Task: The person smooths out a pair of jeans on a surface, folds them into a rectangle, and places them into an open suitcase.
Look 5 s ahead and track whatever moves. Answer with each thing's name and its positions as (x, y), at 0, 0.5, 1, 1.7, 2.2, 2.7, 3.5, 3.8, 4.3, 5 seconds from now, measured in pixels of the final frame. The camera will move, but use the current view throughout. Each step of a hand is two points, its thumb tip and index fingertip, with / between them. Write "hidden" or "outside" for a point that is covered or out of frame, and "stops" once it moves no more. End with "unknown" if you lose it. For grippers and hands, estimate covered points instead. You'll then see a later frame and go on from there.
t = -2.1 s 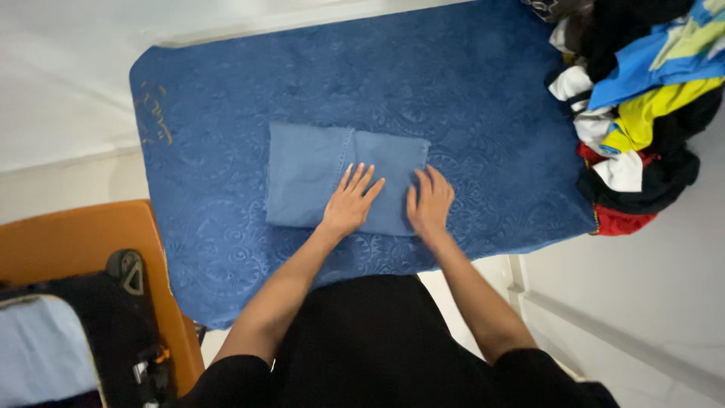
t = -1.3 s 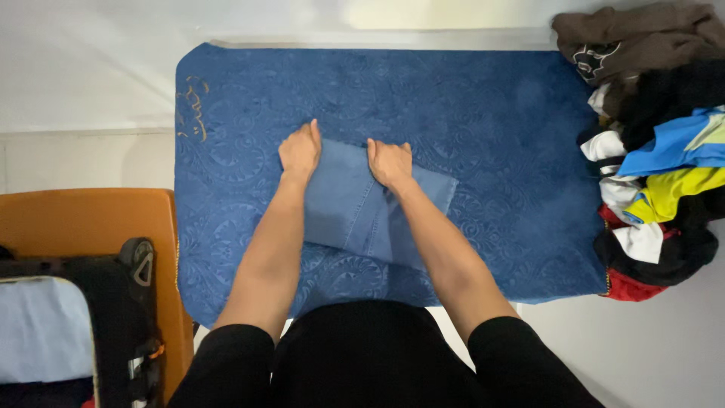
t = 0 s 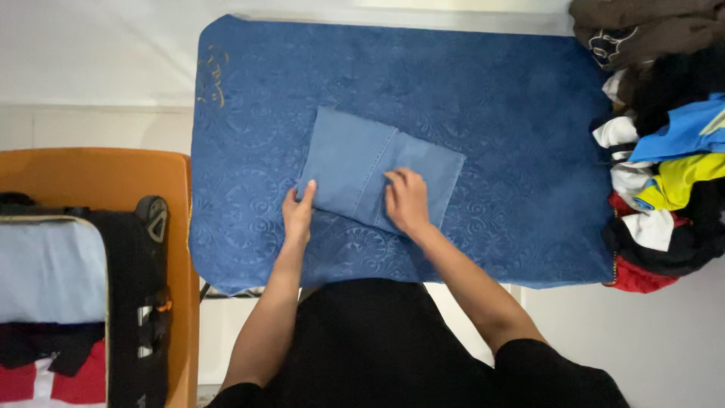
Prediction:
folded blue jeans: (379, 173) (377, 183) (384, 210) (452, 246) (408, 211) (235, 254) outside outside (10, 338) outside
left hand: (308, 184)/(303, 186) (306, 197)/(298, 192) (331, 267)/(325, 256) (410, 213)/(409, 214) (319, 209)/(370, 199) (197, 320)/(168, 289) outside outside outside (63, 306)/outside
right hand: (386, 193)/(383, 179) (380, 226)/(364, 234) (417, 236)/(413, 238) (497, 242)/(497, 231) (453, 181)/(445, 161) (241, 201)/(233, 186) outside outside outside (31, 273)/(28, 264)

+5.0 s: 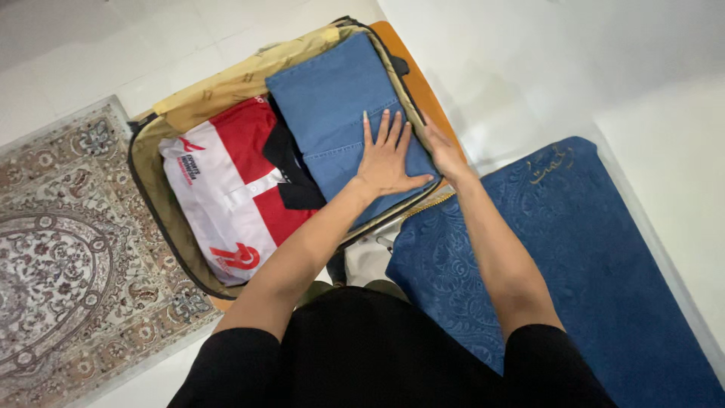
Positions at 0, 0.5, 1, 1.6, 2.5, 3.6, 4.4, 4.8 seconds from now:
folded blue jeans: (347, 127) (354, 125) (359, 132) (362, 139) (362, 135) (370, 141) (368, 171) (369, 167)
left hand: (429, 177)/(406, 123) (429, 180)/(413, 126) (381, 99)/(386, 80) (385, 83)/(377, 56) (375, 85)/(373, 56) (385, 186)/(387, 147) (428, 222)/(443, 208) (427, 220)/(443, 205)
right hand: (427, 128)/(421, 114) (426, 134)/(421, 115) (390, 138)/(393, 111) (367, 140)/(378, 104) (365, 142)/(375, 106) (385, 140)/(386, 111) (450, 163)/(448, 150) (448, 165)/(445, 154)

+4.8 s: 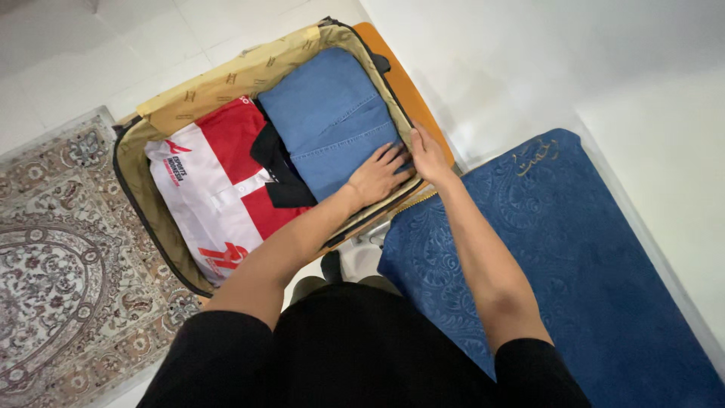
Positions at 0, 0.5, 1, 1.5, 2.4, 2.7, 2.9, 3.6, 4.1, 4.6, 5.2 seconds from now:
left hand: (398, 185)/(413, 170) (377, 124)/(367, 96) (378, 124)/(372, 97) (215, 111)/(214, 110) (222, 148)/(199, 125) (218, 148)/(192, 122) (216, 187)/(204, 175) (230, 274)/(218, 272) (203, 154)/(181, 138) (205, 162)/(177, 141) (340, 196)/(332, 204)
right hand: (416, 130)/(415, 121) (411, 138)/(412, 128) (395, 146)/(401, 128) (393, 182)/(397, 181) (255, 261)/(243, 264) (251, 265)/(245, 262) (266, 225)/(256, 224) (310, 168)/(301, 136) (343, 126)/(342, 97) (340, 126)/(337, 94) (384, 163)/(396, 175)

